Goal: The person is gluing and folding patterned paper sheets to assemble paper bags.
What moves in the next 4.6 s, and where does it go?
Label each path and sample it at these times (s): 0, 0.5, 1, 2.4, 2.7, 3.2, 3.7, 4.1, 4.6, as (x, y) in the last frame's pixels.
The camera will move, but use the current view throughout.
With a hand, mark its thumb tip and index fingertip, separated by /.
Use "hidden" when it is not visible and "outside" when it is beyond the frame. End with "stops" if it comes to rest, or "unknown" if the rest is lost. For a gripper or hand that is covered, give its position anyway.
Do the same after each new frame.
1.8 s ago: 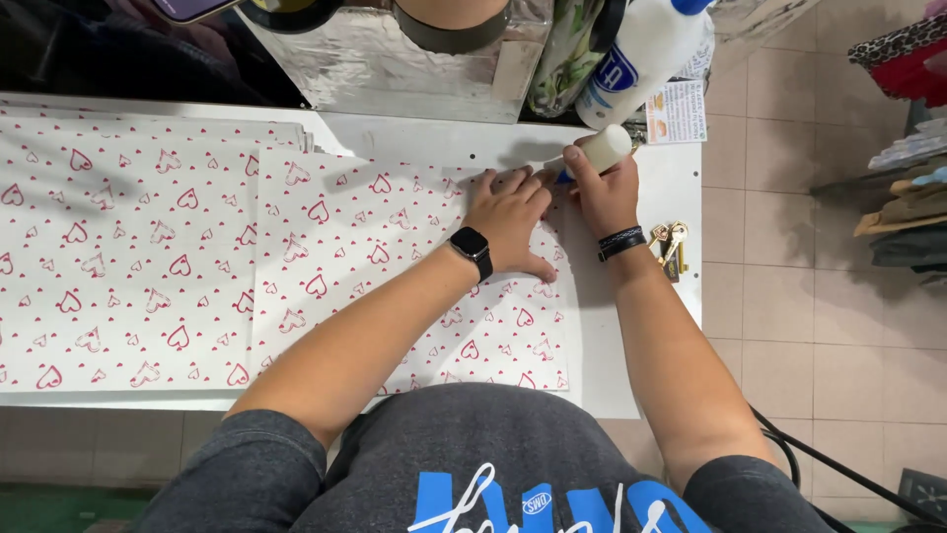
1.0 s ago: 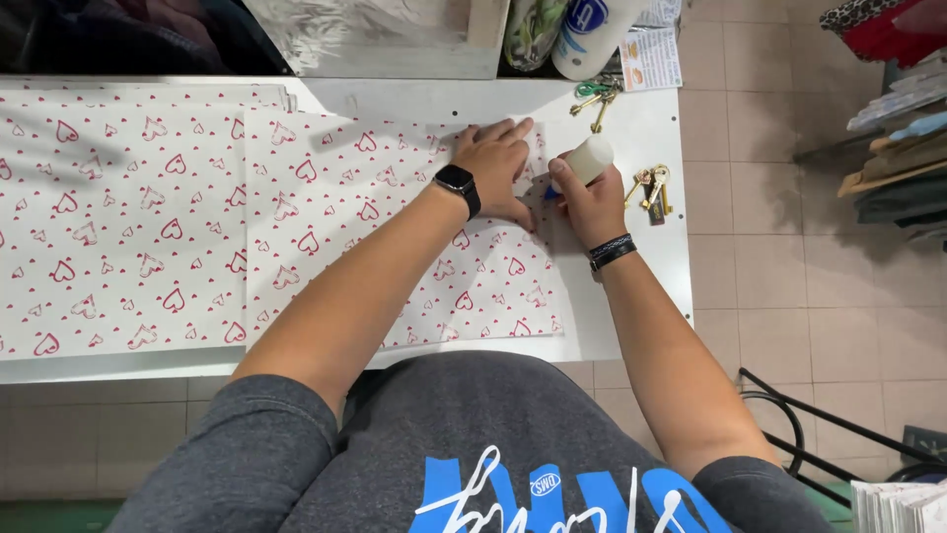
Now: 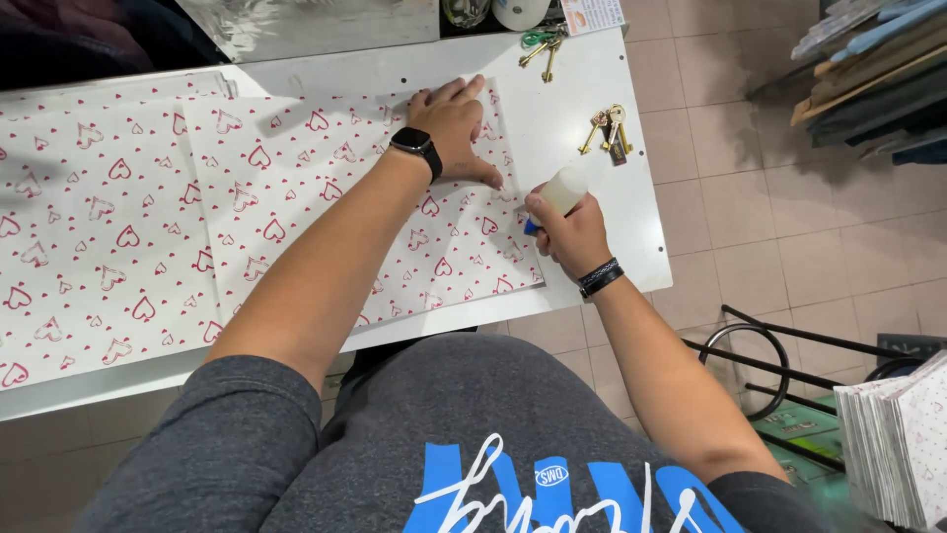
small glue bottle with blue cap: (556, 197) (563, 241) (593, 204) (571, 157) stops
white paper bag with red hearts: (360, 204) (360, 210) (369, 231) (421, 341) (473, 351) (482, 352) (470, 334) (478, 321) (467, 306)
left hand: (498, 188)/(469, 144) (499, 190)/(469, 147) (501, 193)/(468, 154) (453, 317)/(434, 255) (467, 341)/(429, 284) (468, 353)/(412, 311) (427, 331)/(406, 318) (430, 299)/(407, 237) (426, 275)/(423, 246)
right hand: (530, 196)/(532, 204) (535, 243)/(539, 248) (580, 200)/(593, 201) (552, 337)/(550, 341) (574, 309)/(573, 308) (577, 311)/(583, 311) (561, 289)/(561, 281) (557, 274)/(557, 271) (562, 269)/(571, 266)

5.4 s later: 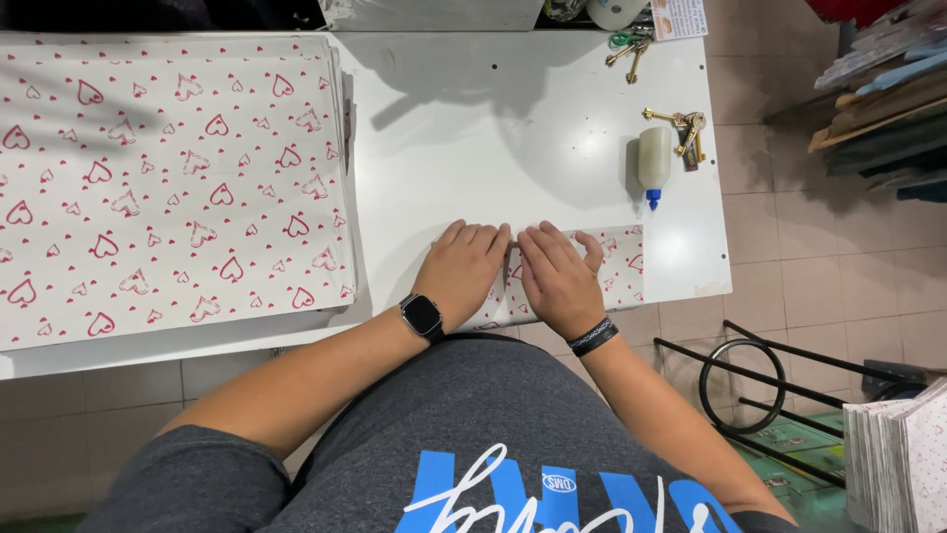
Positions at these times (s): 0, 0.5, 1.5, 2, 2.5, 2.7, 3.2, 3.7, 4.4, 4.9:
left hand: (498, 259)/(505, 233) (488, 279)/(504, 251) (485, 274)/(498, 253) (491, 270)/(498, 253) (487, 274)/(497, 255) (491, 277)/(503, 256) (469, 271)/(480, 256) (442, 276)/(451, 260) (435, 280)/(430, 260) (501, 284)/(502, 261)
right hand: (524, 258)/(519, 235) (518, 263)/(514, 250) (513, 264)/(512, 248) (514, 268)/(512, 252) (519, 280)/(536, 244) (518, 285)/(536, 244) (529, 290)/(559, 244) (553, 285)/(595, 242) (592, 271)/(632, 238) (511, 300)/(531, 248)

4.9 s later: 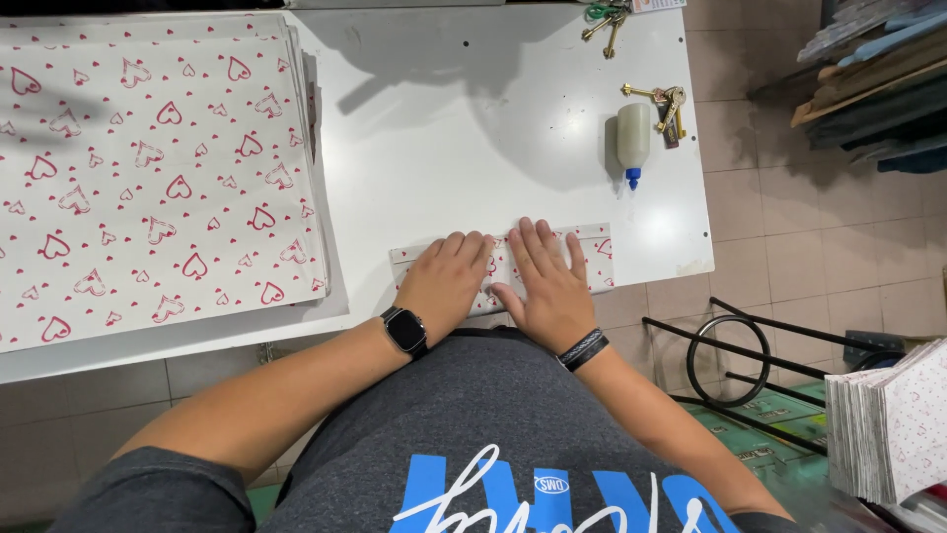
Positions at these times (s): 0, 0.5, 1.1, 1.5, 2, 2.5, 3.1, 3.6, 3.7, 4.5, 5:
white paper bag with red hearts: (499, 281) (508, 282) (520, 293) (541, 326) (569, 352) (572, 416) (518, 478) (535, 468) (541, 457) (615, 366) (567, 302)
left hand: (482, 271)/(482, 247) (436, 283)/(420, 247) (494, 286)/(478, 248) (523, 325)/(510, 298) (577, 387)/(569, 382) (543, 432)/(531, 427) (451, 508)/(445, 503) (470, 466)/(465, 462) (481, 446)/(466, 441) (528, 428)/(528, 413) (505, 362)/(503, 352)
right hand: (493, 287)/(512, 233) (568, 267)/(609, 221) (543, 281)/(548, 236) (569, 308)/(564, 299) (589, 392)/(586, 384) (613, 414)/(610, 407) (589, 473)/(590, 470) (616, 441)/(620, 437) (630, 418)/(631, 412) (702, 392)/(705, 379) (637, 339)/(635, 323)

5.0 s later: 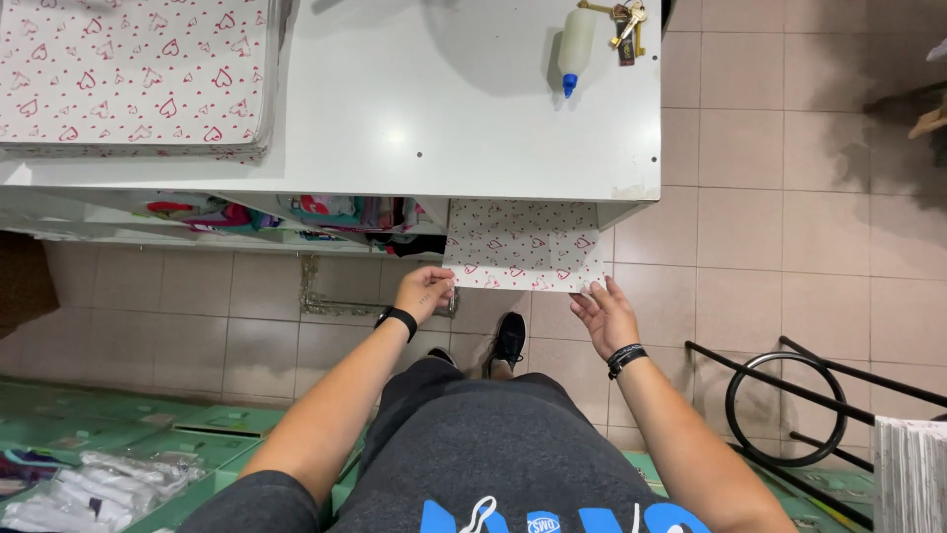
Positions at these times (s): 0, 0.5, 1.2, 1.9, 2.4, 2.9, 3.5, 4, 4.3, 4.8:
left hand: (450, 283)/(453, 276) (451, 271)/(453, 263) (392, 383)/(389, 377) (368, 415)/(368, 412) (382, 413)/(382, 411) (479, 276)/(486, 247) (486, 292)/(484, 266) (483, 293)/(474, 265) (471, 282)/(456, 248) (395, 296)/(401, 286)
right hand: (593, 286)/(606, 280) (557, 268)/(535, 273) (533, 216)/(532, 219) (546, 227)/(536, 211) (530, 234)/(531, 239) (550, 269)/(559, 269) (569, 335)/(584, 321) (548, 292)/(558, 262) (554, 285)/(557, 245) (576, 345)/(583, 328)

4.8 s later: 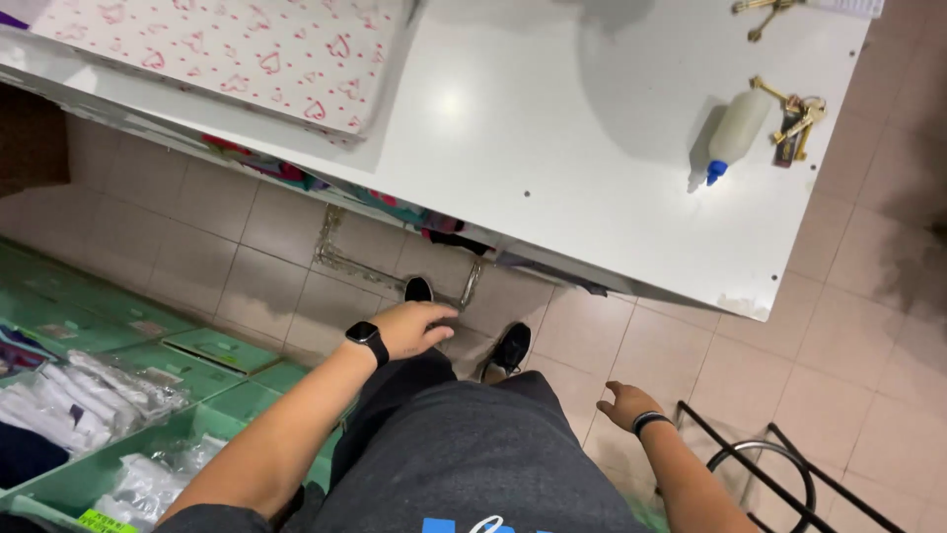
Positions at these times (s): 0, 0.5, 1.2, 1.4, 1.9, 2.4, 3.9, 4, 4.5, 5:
small glue bottle with blue cap: (737, 130) (737, 130) (737, 130) (737, 130) (737, 130) (737, 130) outside outside outside (693, 13)
white paper bag with red hearts: (234, 37) outside outside outside (305, 17) (433, 87) (460, 108) (463, 109) (463, 108) (464, 98)
left hand: (450, 327)/(454, 312) (334, 138)/(339, 116) (302, 79)/(315, 87) (288, 49)/(303, 53) (312, 100)/(316, 93) (439, 161)/(454, 151) (613, 98)/(628, 20) (614, 97)/(631, 13) (613, 98)/outside (617, 92)/outside
right hand: (599, 404)/(608, 386) (531, 342)/(548, 332) (400, 262)/(415, 255) (371, 205)/(385, 212) (422, 93)/(386, 130) (552, 144)/(545, 159) outside outside outside outside/(665, 9)

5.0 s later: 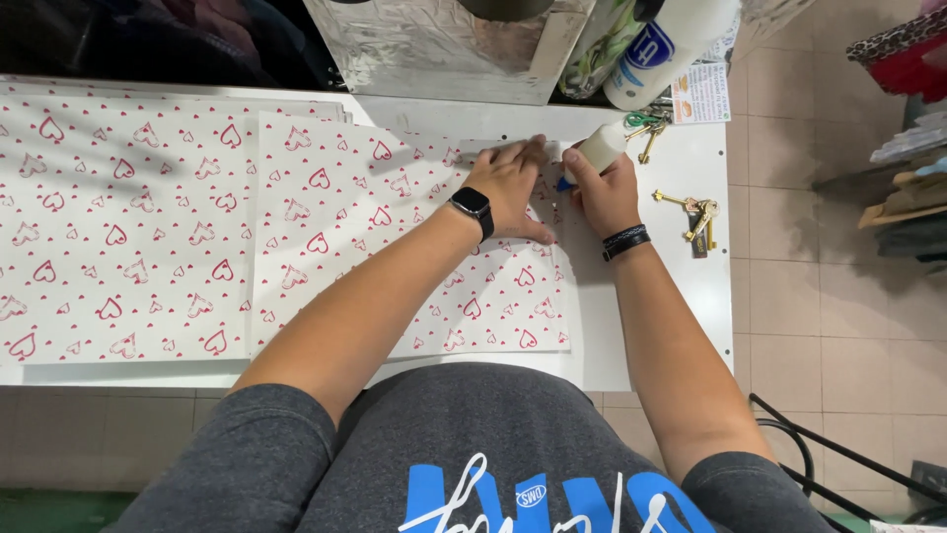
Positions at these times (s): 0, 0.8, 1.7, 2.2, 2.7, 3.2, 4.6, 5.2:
small glue bottle with blue cap: (595, 152) (596, 239) (593, 313) (648, 257) (639, 244) stops
white paper bag with red hearts: (407, 240) (405, 240) (404, 240) (402, 291) (417, 337) (432, 428) (584, 417) (592, 385)
left hand: (557, 245)/(542, 158) (545, 258)/(545, 155) (544, 260)/(545, 165) (543, 249)/(531, 179) (495, 268)/(474, 218) (473, 367)/(452, 318) (480, 392)/(480, 384) (553, 367)/(558, 311)
right hand: (566, 153)/(571, 156) (570, 241)/(571, 248) (567, 319)/(569, 322) (657, 280)/(669, 264) (636, 371)/(627, 394) (557, 455)/(557, 450) (686, 377)/(681, 364) (682, 371)/(679, 362)

